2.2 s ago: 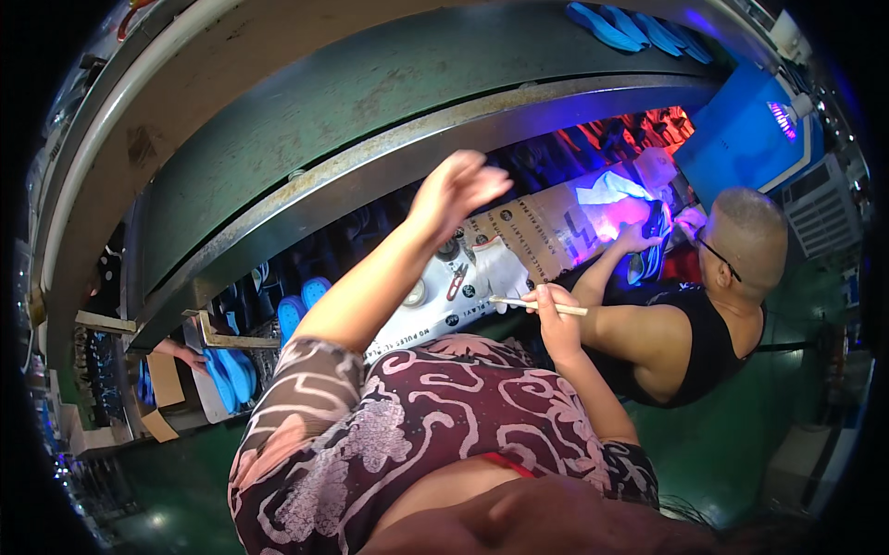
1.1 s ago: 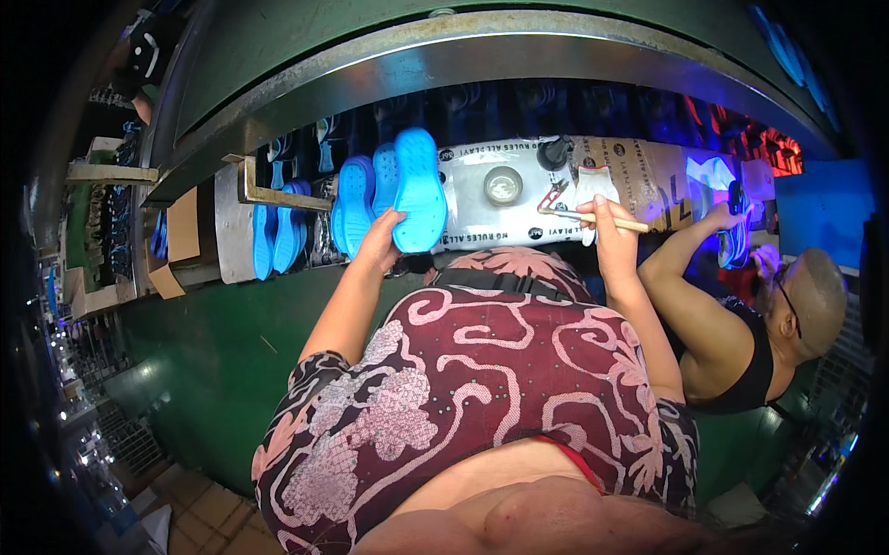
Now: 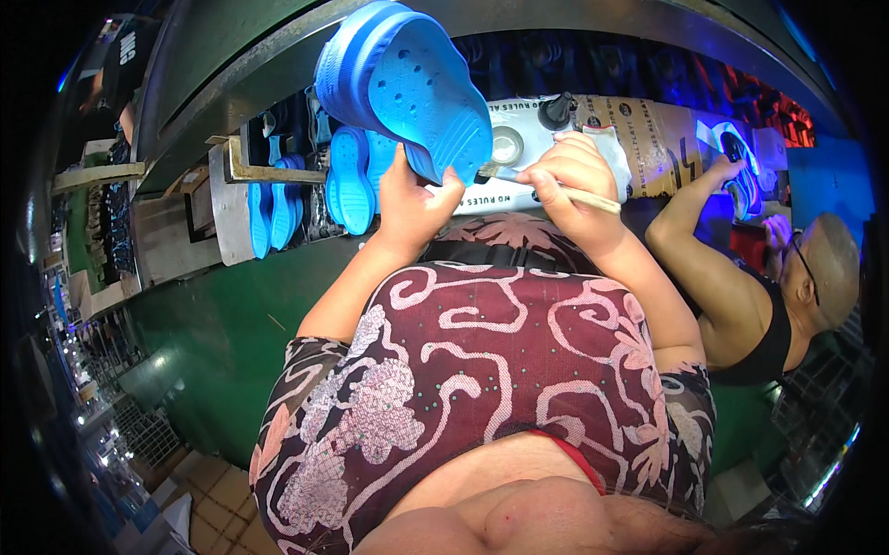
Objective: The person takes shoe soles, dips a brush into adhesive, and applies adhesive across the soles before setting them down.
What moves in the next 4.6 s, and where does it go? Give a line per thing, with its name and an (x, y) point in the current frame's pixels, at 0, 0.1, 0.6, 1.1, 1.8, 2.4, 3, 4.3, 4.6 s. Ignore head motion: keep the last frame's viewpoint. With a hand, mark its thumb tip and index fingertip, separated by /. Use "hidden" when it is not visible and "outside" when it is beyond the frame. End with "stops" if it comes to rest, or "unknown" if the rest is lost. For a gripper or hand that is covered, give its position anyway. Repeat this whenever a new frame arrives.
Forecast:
wooden-handled brush: (553, 187) (544, 186) (552, 186) (554, 188) (554, 186) (650, 196) (641, 205) (605, 161) (567, 160)
blue shoe sole: (414, 97) (415, 96) (415, 100) (407, 118) (426, 99) (542, 55) hidden hidden hidden
blue shoe sole: (350, 178) (350, 178) (350, 178) (350, 178) (350, 178) (350, 178) (350, 178) (353, 151) (372, 91)
left hand: (450, 170)/(432, 139) (452, 172)/(435, 141) (453, 172)/(439, 143) (459, 165)/(456, 137) (457, 166)/(442, 137) (487, 149)/(487, 92) (549, 16)/(565, 12) (387, 177)/(387, 162) (431, 152)/(404, 123)
right hand: (536, 171)/(540, 179) (524, 174)/(532, 182) (531, 180)/(540, 183) (536, 178)/(537, 182) (539, 173)/(542, 178) (655, 177)/(636, 183) (644, 185)/(626, 188) (605, 135)/(583, 150) (549, 145)/(544, 155)

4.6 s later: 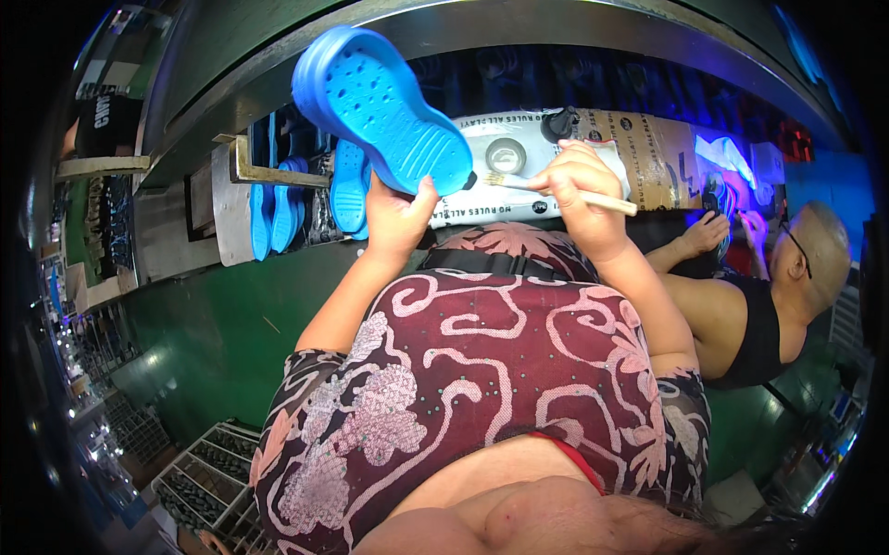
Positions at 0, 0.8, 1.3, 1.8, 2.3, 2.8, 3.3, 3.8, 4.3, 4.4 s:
wooden-handled brush: (561, 191) (537, 179) (532, 188) (546, 186) (623, 209) (618, 229) (600, 207) (543, 164) stops
blue shoe sole: (386, 114) (392, 90) (397, 97) (385, 95) (500, 31) hidden hidden hidden hidden hidden
blue shoe sole: (359, 147) (359, 147) (359, 147) (359, 147) (372, 157) (377, 161) (380, 163) (383, 170) (353, 184) (340, 186)
left hand: (432, 178)/(409, 148) (426, 171)/(409, 139) (441, 168)/(422, 143) (437, 162)/(415, 131) (468, 130)/(465, 83) (672, 9)/(672, 17) (368, 185)/(355, 164) (371, 188)/(363, 182) (374, 227)/(372, 205) (385, 232)/(377, 208)
right hand: (545, 176)/(540, 186) (518, 164)/(519, 175) (518, 177)/(519, 184) (533, 171)/(531, 180) (629, 189)/(612, 199) (628, 213)/(608, 216) (605, 189)/(587, 198) (536, 158)/(537, 161) (527, 151)/(530, 152) (532, 151)/(534, 152)

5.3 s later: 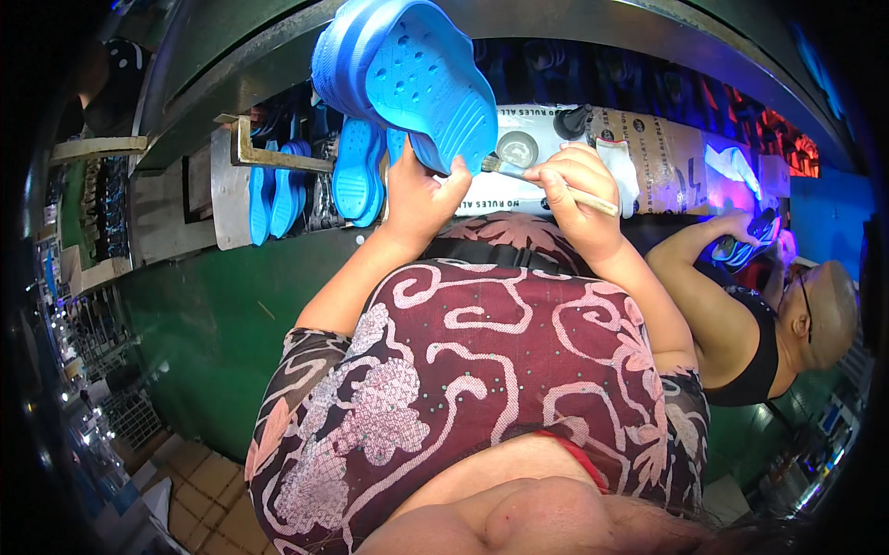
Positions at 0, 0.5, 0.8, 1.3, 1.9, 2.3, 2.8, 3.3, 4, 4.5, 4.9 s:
wooden-handled brush: (550, 185) (545, 175) (558, 178) (542, 186) (559, 187) (559, 186) (573, 183) (552, 187) (562, 196) (561, 192) (600, 196)
blue shoe sole: (414, 89) (413, 87) (411, 89) (404, 91) (393, 88) (403, 89) (417, 93) (412, 94) (392, 93) (393, 99) (404, 109)
right hand: (545, 173)/(541, 177) (540, 160)/(534, 169) (548, 164)/(545, 171) (529, 178)/(532, 182) (549, 176)/(543, 181) (549, 172)/(547, 180) (560, 165)/(554, 174) (550, 172)/(546, 183) (547, 184)/(544, 190) (558, 176)/(550, 186) (601, 179)/(589, 186)

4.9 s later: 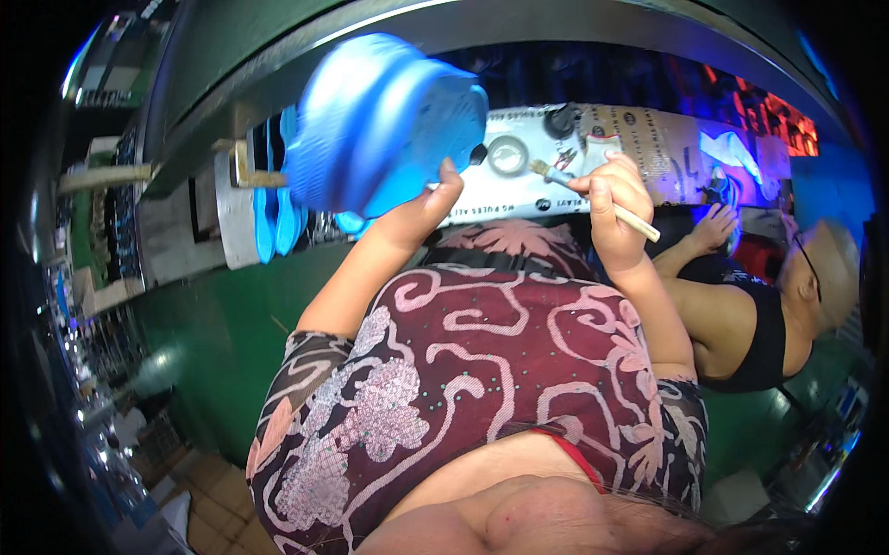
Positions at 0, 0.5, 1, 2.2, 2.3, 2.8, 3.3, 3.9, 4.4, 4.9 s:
wooden-handled brush: (593, 197) (624, 225) (615, 213) (557, 155) (566, 156) (560, 182) (546, 183) (541, 192) (545, 192) (572, 186)
blue shoe sole: (389, 128) (687, 13) hidden hidden hidden hidden hidden hidden hidden hidden
blue shoe sole: (345, 195) (345, 195) (345, 195) (325, 186) (321, 167) (374, 74) (360, 83) (348, 96) (331, 105) (329, 92)
left hand: (447, 165)/(440, 132) (653, 34)/(659, 38) (443, 111)/(446, 105) (374, 233)/(371, 217) (383, 218)/(373, 201) (446, 165)/(420, 127) (438, 171)/(412, 131) (438, 175)/(404, 136) (436, 174)/(395, 135) (430, 164)/(400, 127)
right hand: (592, 179)/(582, 188) (630, 207)/(614, 214) (620, 193)/(602, 201) (560, 139)/(549, 151) (575, 137)/(558, 148) (566, 160)/(555, 172) (541, 164)/(540, 178) (527, 180)/(530, 187) (531, 180)/(535, 188) (574, 164)/(564, 181)

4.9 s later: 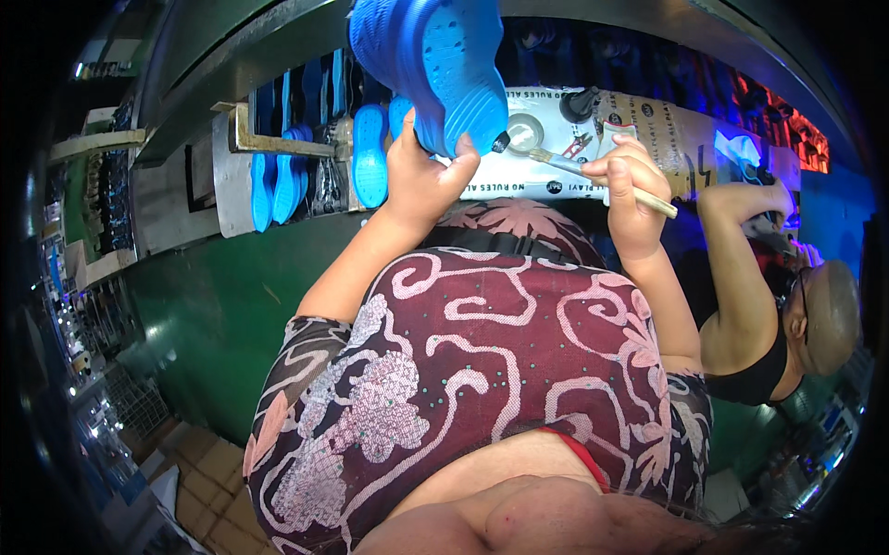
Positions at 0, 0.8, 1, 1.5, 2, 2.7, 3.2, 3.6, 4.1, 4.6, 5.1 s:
wooden-handled brush: (601, 179) (643, 222) (639, 219) (616, 188) (626, 191) (554, 182) (558, 178) (555, 185) (560, 188) (578, 183) (580, 181)
blue shoe sole: (400, 122) (408, 142) (409, 144) (410, 147) (402, 144) (413, 91) (416, 90) (407, 88) (395, 114) (375, 84) (421, 70)
left hand: (467, 140)/(442, 102) (749, 16)/(747, 33) (594, 48)/(610, 67) (401, 161)/(389, 140) (405, 164)/(410, 153) (456, 156)/(436, 122) (455, 157)/(438, 121) (455, 152)/(434, 118) (458, 145)/(441, 107) (450, 134)/(421, 104) (470, 137)/(444, 101)
right hand: (607, 160)/(594, 173) (660, 210)/(636, 211) (655, 205)/(632, 208) (619, 171)/(601, 178) (632, 174)/(611, 181) (549, 168)/(545, 179) (555, 161)/(550, 176) (547, 176)/(549, 183) (549, 178)/(551, 182) (574, 165)/(567, 173) (575, 165)/(571, 174)

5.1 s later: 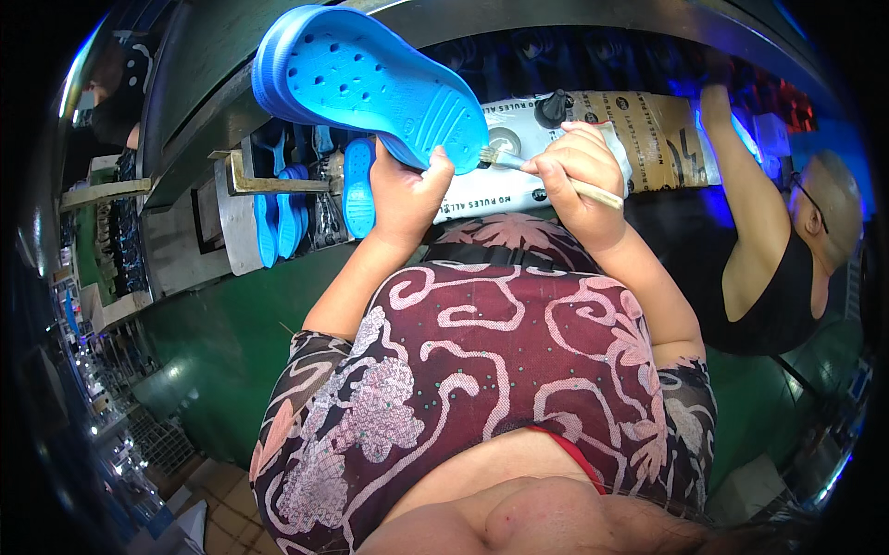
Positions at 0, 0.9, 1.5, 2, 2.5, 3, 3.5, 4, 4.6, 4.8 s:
wooden-handled brush: (553, 175) (598, 181) (622, 209) (609, 195) (531, 152) (530, 148) (552, 145) (512, 167) (514, 154) (524, 156)
blue shoe sole: (381, 92) (376, 71) hidden hidden hidden hidden hidden hidden hidden hidden
blue shoe sole: (360, 187) (360, 187) (353, 187) (351, 187) (365, 189) (312, 231) (316, 125) (372, 90) (374, 94) (366, 96)
left hand: (442, 150)/(413, 120) (434, 142)/(403, 105) outside (360, 198)/(334, 191) (365, 227)/(366, 228) (360, 259)/(356, 244) (382, 172)/(377, 156) (424, 165)/(412, 139) (420, 167)/(405, 141) (419, 166)/(404, 140)
right hand: (544, 159)/(544, 170) (596, 167)/(585, 178) (631, 190)/(614, 200) (606, 175)/(593, 185) (525, 150)/(527, 150) (520, 144)/(525, 145) (562, 130)/(545, 139) (511, 158)/(510, 163) (514, 139)/(512, 151) (516, 143)/(515, 152)

